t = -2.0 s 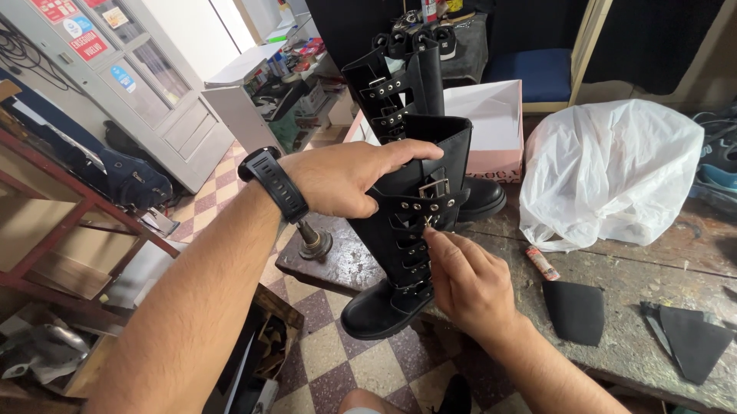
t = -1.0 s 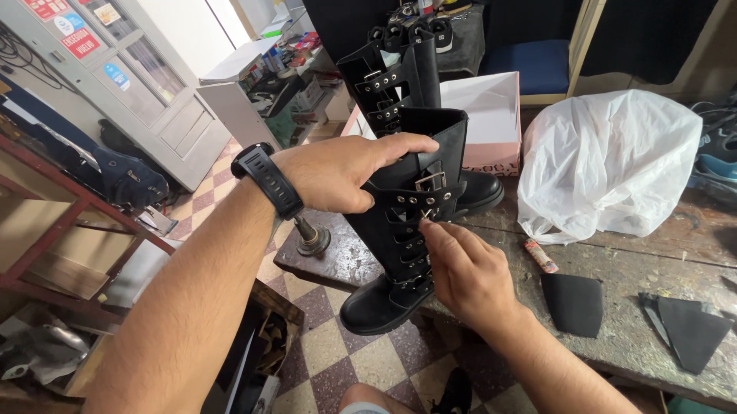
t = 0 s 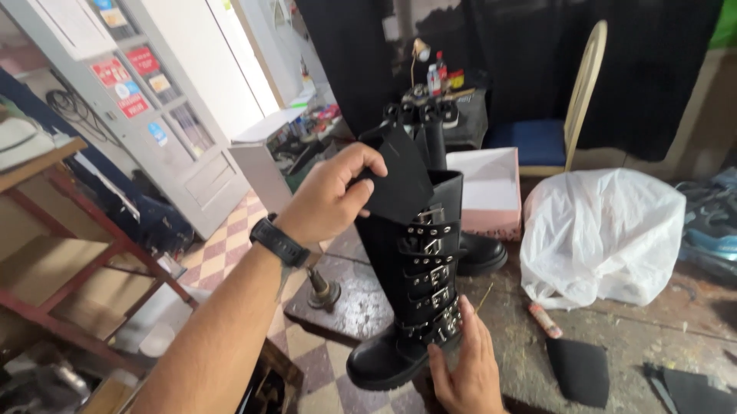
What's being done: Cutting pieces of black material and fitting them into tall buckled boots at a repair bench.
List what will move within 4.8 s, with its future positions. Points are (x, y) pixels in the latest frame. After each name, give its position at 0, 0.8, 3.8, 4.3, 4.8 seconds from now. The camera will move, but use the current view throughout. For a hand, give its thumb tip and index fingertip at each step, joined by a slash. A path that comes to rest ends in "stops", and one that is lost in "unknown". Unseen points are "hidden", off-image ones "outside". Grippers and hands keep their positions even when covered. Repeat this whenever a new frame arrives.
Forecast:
tall black buckled boot: (412, 282) (412, 282) (321, 252) (331, 301) (331, 301)
tall black buckled boot: (432, 155) (432, 155) (432, 155) (411, 196) (410, 273)
black trapezoid piece of material: (397, 175) (574, 331) hidden hidden (569, 337)
thin brass marking pen: (484, 297) (655, 341) hidden hidden hidden
left hand: (371, 182)/(383, 176) (530, 323)/(539, 298) (347, 291)/(315, 287) (389, 178)/(386, 183) (381, 283)/(389, 269)
right hand: (435, 348)/(469, 307) (613, 359)/(644, 334) unknown

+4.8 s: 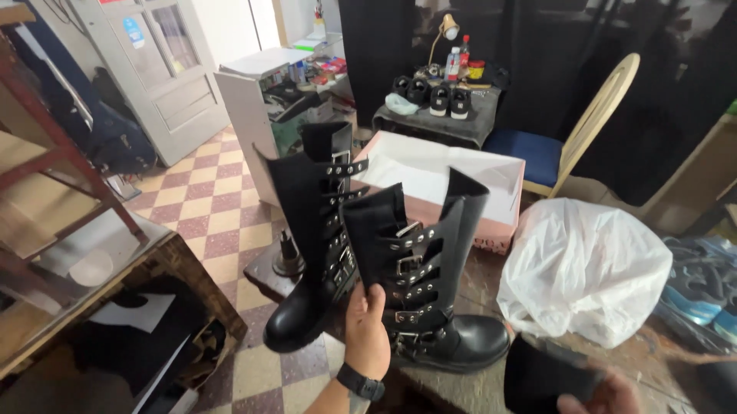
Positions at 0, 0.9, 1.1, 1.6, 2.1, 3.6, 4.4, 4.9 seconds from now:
tall black buckled boot: (415, 282) (412, 318) (412, 318) (410, 301) (418, 292) (427, 299) stops
black trapezoid piece of material: (547, 374) (437, 188) (411, 193) (430, 225) (434, 234) (427, 242) stops
thin brass marking pen: hidden (486, 152) (521, 153) (502, 248) (484, 252) (490, 254) (469, 253) (469, 253)
left hand: (376, 282)/(384, 265) (422, 196)/(400, 188) (395, 196)/(385, 188) (406, 225)/(434, 233) (413, 236)/(454, 233) (396, 259)/(428, 257) (395, 254)/(457, 230) (400, 257)/(459, 235)
right hand: (558, 398)/(586, 368) (449, 192)/(450, 140) (463, 203)/(500, 150) (425, 296)/(485, 230) (409, 310)/(461, 252) (508, 290)/(497, 261) (492, 279)/(479, 262) (495, 282)/(479, 265)

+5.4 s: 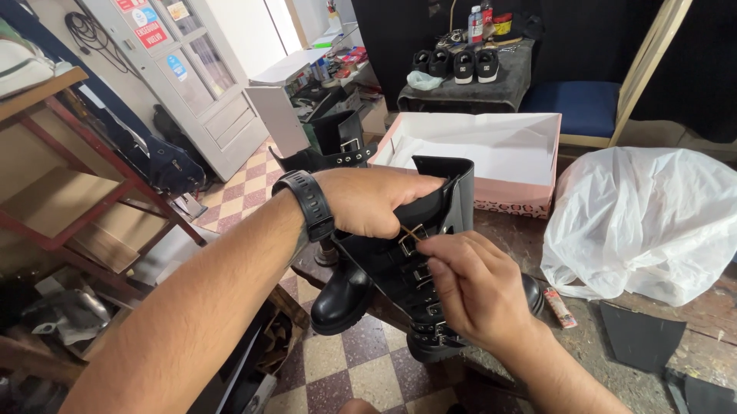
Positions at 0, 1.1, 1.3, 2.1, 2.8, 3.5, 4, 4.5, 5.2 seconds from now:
tall black buckled boot: (415, 262) (408, 263) (413, 263) (430, 263) (430, 265) (430, 262) (429, 252) stops
thin brass marking pen: (411, 235) (404, 241) (415, 242) (449, 318) (464, 267) (462, 259) (470, 261) (467, 273) (454, 277)
left hand: (396, 232)/(432, 224) (383, 226)/(449, 188) (381, 225)/(445, 185) (376, 224)/(455, 207) (377, 225)/(444, 184) (380, 230)/(454, 204) (376, 226)/(449, 190) (356, 217)/(417, 185) (366, 221)/(426, 187)
right hand: (437, 260)/(426, 247) (423, 274)/(413, 256) (444, 283)/(431, 262) (472, 368)/(467, 351) (485, 294)/(481, 280) (472, 282)/(467, 271) (485, 293)/(471, 277) (482, 301)/(468, 285) (466, 306)/(447, 292)

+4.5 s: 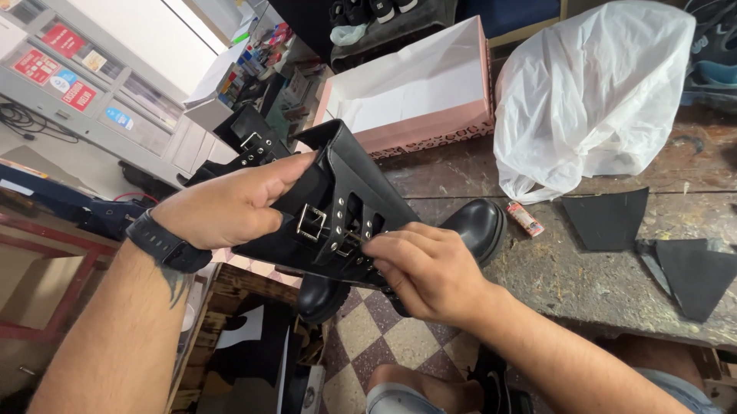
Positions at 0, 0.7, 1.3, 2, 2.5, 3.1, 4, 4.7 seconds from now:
black trapezoid piece of material: (306, 189) (306, 190) (306, 193) (306, 192) (274, 159) (459, 282) (563, 280) (630, 187)
thin brass marking pen: (356, 238) (349, 246) (349, 245) (337, 252) (403, 271) (509, 250) outside outside
left hand: (256, 218)/(310, 161) (262, 220)/(315, 161) (262, 220)/(319, 161) (274, 226)/(335, 159) (234, 182)/(240, 114) (405, 292)/(445, 233) (542, 280)/(538, 256) (600, 183)/(576, 165)
right hand: (377, 260)/(363, 249) (367, 270)/(349, 262) (363, 274)/(347, 263) (353, 276)/(341, 264) (436, 314)/(418, 295) (492, 290)/(506, 239) (660, 294)/(716, 247) (662, 288)/(724, 225)

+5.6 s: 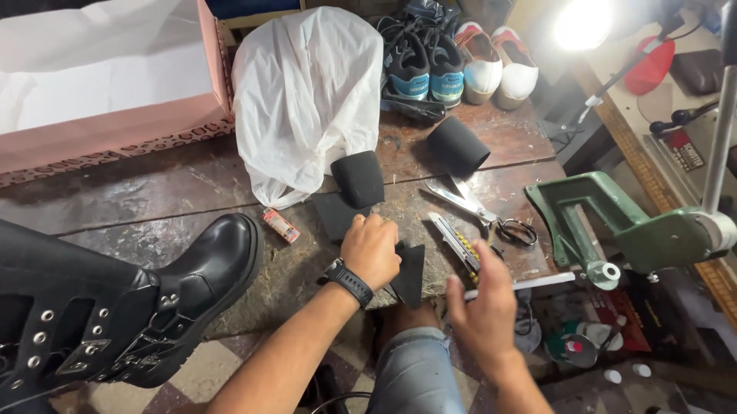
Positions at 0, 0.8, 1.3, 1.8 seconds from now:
thin brass marking pen: (484, 230) (499, 184) hidden hidden
roll of black elastic: (457, 147) (457, 147) (444, 133) (488, 149)
left hand: (392, 254)/(392, 249) (517, 217)/(507, 197) unknown
right hand: (452, 276)/(478, 245) (470, 217)/(493, 186) (438, 162)/(440, 150) (501, 155)/(517, 132)

